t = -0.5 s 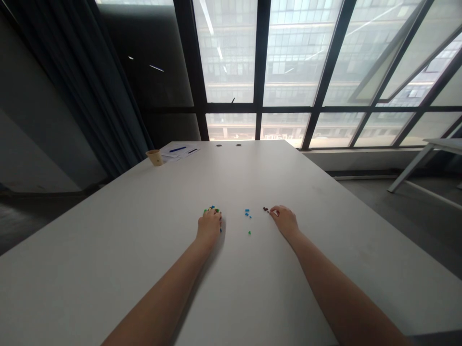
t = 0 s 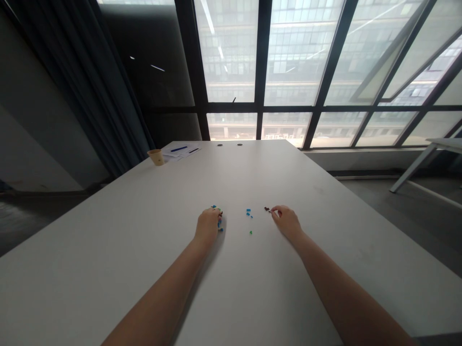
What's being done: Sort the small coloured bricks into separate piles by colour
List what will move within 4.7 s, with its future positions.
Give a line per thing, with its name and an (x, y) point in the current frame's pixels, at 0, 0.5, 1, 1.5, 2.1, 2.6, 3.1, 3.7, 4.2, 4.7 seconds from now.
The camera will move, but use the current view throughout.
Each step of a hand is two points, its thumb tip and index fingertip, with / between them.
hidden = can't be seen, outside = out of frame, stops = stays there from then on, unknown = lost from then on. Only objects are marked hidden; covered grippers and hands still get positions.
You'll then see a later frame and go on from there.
small brown brick: hidden (246, 219) (249, 218) (272, 209) (270, 214) hidden hidden hidden hidden hidden
small blue brick: hidden hidden hidden hidden hidden (235, 217) (247, 224) (258, 219) (255, 218) (253, 216)
left hand: (219, 216)/(224, 219) (246, 219)/(243, 214) (247, 219)/(242, 211) (229, 217)/(231, 214) (218, 218)/(222, 221) (235, 218)/(235, 220) (247, 226)/(247, 227) (232, 224)/(232, 224) (223, 225)/(225, 229) (237, 221)/(238, 222)
right hand: (274, 211)/(271, 212) (260, 216)/(256, 216) (252, 221)/(250, 219) (273, 209)/(270, 210) (276, 210)/(274, 211) (265, 215)/(260, 216) (252, 224)/(247, 222) (259, 220)/(257, 219) (260, 221)/(256, 221) (264, 219)/(258, 217)

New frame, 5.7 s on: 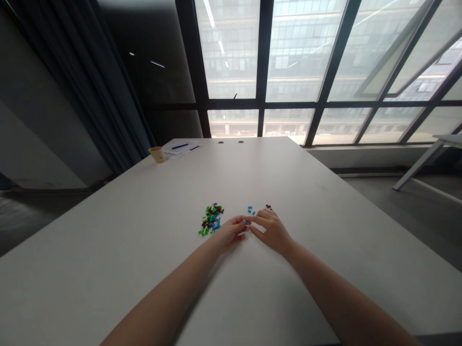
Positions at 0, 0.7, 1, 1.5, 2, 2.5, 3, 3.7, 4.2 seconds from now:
small blue brick: (248, 224) (256, 218) (255, 220) (254, 218) (252, 215) (251, 215) (251, 215) hidden hidden
small blue brick: hidden hidden hidden hidden hidden (239, 219) (246, 222) (250, 218) (257, 216)
left hand: (251, 223)/(251, 221) (232, 219)/(234, 218) (221, 220)/(221, 218) (220, 221)/(222, 220) (218, 220)/(222, 218) (238, 220)/(239, 214) (248, 221)/(242, 215) (242, 217)/(241, 215) (223, 220)/(225, 221)
right hand: (251, 227)/(245, 220) (259, 219)/(254, 217) (261, 223)/(256, 223) (260, 223)/(254, 220) (258, 222)/(253, 216) (259, 218)/(253, 215) (250, 225)/(247, 222) (253, 219)/(251, 220) (261, 217)/(260, 218)

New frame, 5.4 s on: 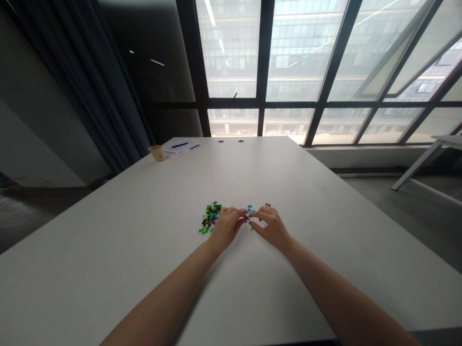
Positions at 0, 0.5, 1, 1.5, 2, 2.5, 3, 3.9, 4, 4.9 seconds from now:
small blue brick: (248, 217) (249, 217) (258, 214) (254, 216) (253, 215) hidden hidden hidden hidden hidden
long brown brick: hidden hidden hidden hidden (225, 207) (247, 216) (256, 208) (272, 211) stops
left hand: (246, 220)/(249, 214) (245, 219)/(248, 213) (213, 214)/(215, 211) (211, 214)/(214, 212) (225, 210)/(226, 211) (244, 216)/(243, 216) (228, 214)/(231, 211) (216, 212)/(219, 213) (216, 212)/(218, 213) (242, 210)/(239, 209)
right hand: (251, 222)/(249, 218) (252, 220)/(250, 220) (261, 215)/(260, 216) (257, 221)/(254, 220) (261, 216)/(257, 216) (251, 220)/(250, 215) (261, 210)/(259, 209) (274, 212)/(275, 213) (274, 211)/(275, 211) (276, 207)/(274, 208)

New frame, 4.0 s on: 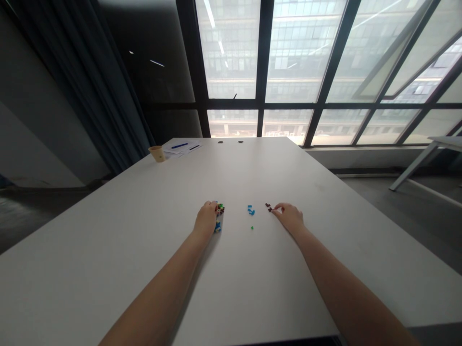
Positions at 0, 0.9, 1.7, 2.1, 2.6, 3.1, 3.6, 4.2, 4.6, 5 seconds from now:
small brown brick: hidden hidden (245, 220) (249, 222) (276, 212) (275, 213) (275, 213) (275, 213) (275, 213) hidden
left hand: (216, 211)/(219, 212) (242, 209)/(239, 208) (245, 214)/(244, 217) (250, 218)/(246, 222) (229, 213)/(228, 213) (217, 215)/(220, 217) (215, 218)/(220, 218) (216, 217)/(221, 216) (238, 216)/(235, 212) (244, 217)/(239, 212)
right hand: (274, 210)/(275, 210) (275, 206)/(273, 207) (254, 218)/(249, 214) (249, 226)/(247, 224) (277, 212)/(277, 213) (278, 204)/(279, 209) (280, 202)/(278, 208) (279, 203)/(277, 210) (278, 203)/(276, 209) (273, 204)/(271, 210)

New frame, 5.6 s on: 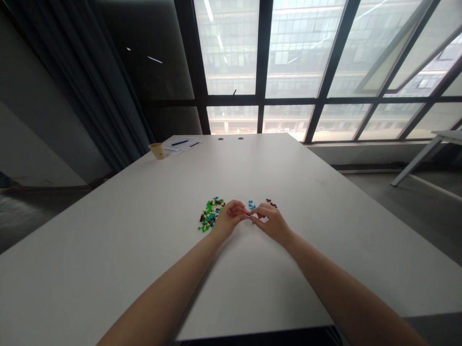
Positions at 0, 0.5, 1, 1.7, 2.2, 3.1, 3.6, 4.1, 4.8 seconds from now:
small brown brick: (248, 214) (275, 208) (274, 206) hidden hidden hidden hidden hidden hidden
small brown brick: hidden hidden hidden (245, 209) (247, 214) (272, 206) (275, 208) hidden hidden
small brown brick: hidden hidden hidden hidden hidden hidden hidden (234, 209) (249, 210)
left hand: (249, 216)/(244, 209) (222, 210)/(226, 208) (221, 208)/(223, 209) (244, 210)/(243, 208) (247, 211)/(246, 211) (226, 213)/(231, 215) (224, 210)/(230, 212) (232, 213)/(236, 212) (250, 211)/(245, 201)
right hand: (251, 217)/(249, 217) (277, 211)/(277, 211) (276, 207)/(278, 210) (275, 202)/(276, 207) (257, 214)/(253, 211) (273, 209)/(272, 209) (277, 209)/(276, 208) (275, 202)/(275, 206) (266, 207)/(266, 211)

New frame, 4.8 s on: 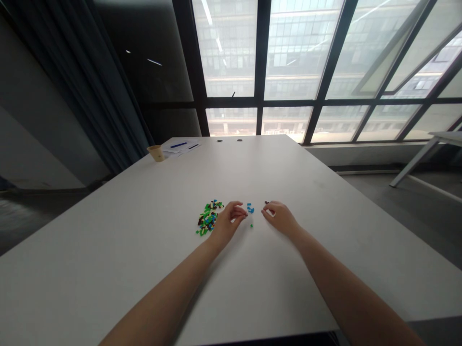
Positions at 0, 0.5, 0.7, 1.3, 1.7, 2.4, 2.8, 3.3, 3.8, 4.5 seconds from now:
small brown brick: (246, 215) (246, 215) (248, 216) (250, 218) (273, 212) (274, 210) hidden hidden hidden hidden
left hand: (247, 216)/(243, 206) (246, 216)/(240, 200) (247, 217)/(241, 201) (246, 217)/(244, 206) (225, 217)/(226, 218) (216, 222)/(219, 222) (219, 232)/(218, 222) (217, 227)/(219, 226) (216, 224)/(220, 222) (215, 222)/(219, 218)
right hand: (264, 211)/(263, 215) (253, 219)/(251, 217) (251, 219)/(250, 217) (253, 218)/(252, 219) (275, 214)/(275, 215) (275, 210)/(277, 211) stops

